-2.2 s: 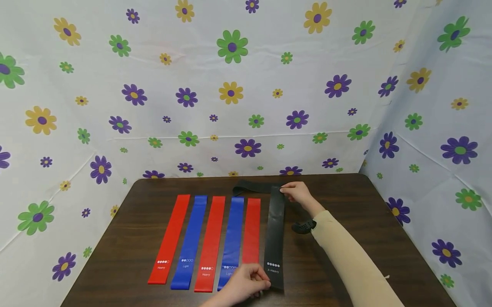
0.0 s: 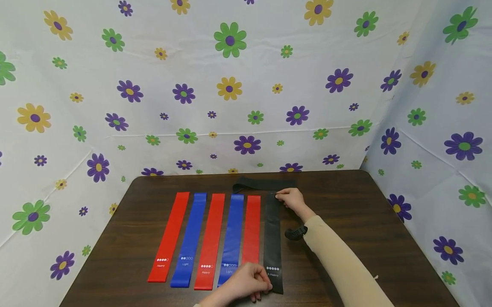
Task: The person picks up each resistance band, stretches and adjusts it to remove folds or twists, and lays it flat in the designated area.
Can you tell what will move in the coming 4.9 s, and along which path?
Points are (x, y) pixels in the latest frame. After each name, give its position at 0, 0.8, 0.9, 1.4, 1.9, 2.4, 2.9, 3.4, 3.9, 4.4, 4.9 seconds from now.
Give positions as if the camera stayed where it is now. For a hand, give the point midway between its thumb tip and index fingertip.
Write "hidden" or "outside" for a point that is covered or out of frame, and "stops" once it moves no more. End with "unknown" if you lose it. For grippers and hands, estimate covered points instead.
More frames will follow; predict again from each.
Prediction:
left hand: (270, 291) (271, 290) (271, 289) (271, 290) (264, 252) (239, 204) (234, 198) (238, 197) (238, 191) (234, 188) (232, 188)
right hand: (276, 197) (276, 197) (276, 197) (277, 195) (285, 191) (299, 189) (295, 191) stops

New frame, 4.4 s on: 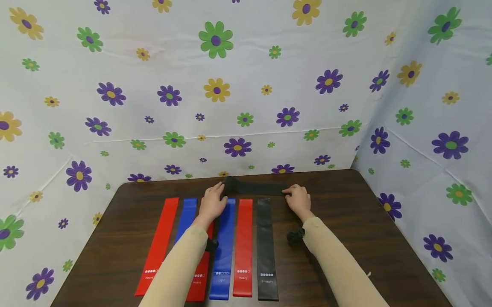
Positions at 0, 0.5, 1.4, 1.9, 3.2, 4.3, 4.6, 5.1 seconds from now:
black resistance band: (256, 188) (256, 190) (255, 190) (254, 184) (255, 242) (255, 244) (255, 245) (255, 239)
left hand: (224, 191) (223, 191) (220, 187) (213, 185) (212, 246) stops
right hand: (285, 195) (287, 195) (288, 185) (294, 179) (297, 224) (292, 229) (293, 232) (296, 225)

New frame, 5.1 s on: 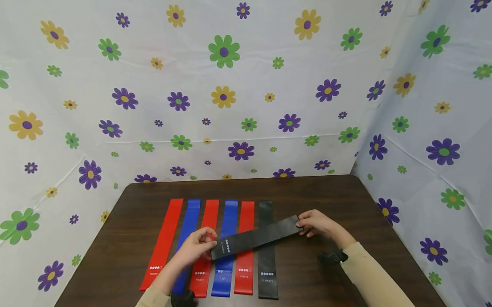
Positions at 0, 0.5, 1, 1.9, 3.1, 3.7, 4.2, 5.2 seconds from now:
black resistance band: (257, 238) (261, 234) (268, 232) (273, 231) (278, 239) (280, 240) (281, 241) (289, 242)
left hand: (216, 243) (224, 252) (238, 263) (254, 278) (272, 291) (277, 294) (279, 295) (292, 297)
right hand: (296, 226) (296, 209) (294, 197) (287, 190) (284, 192) (283, 191) (282, 191) (287, 192)

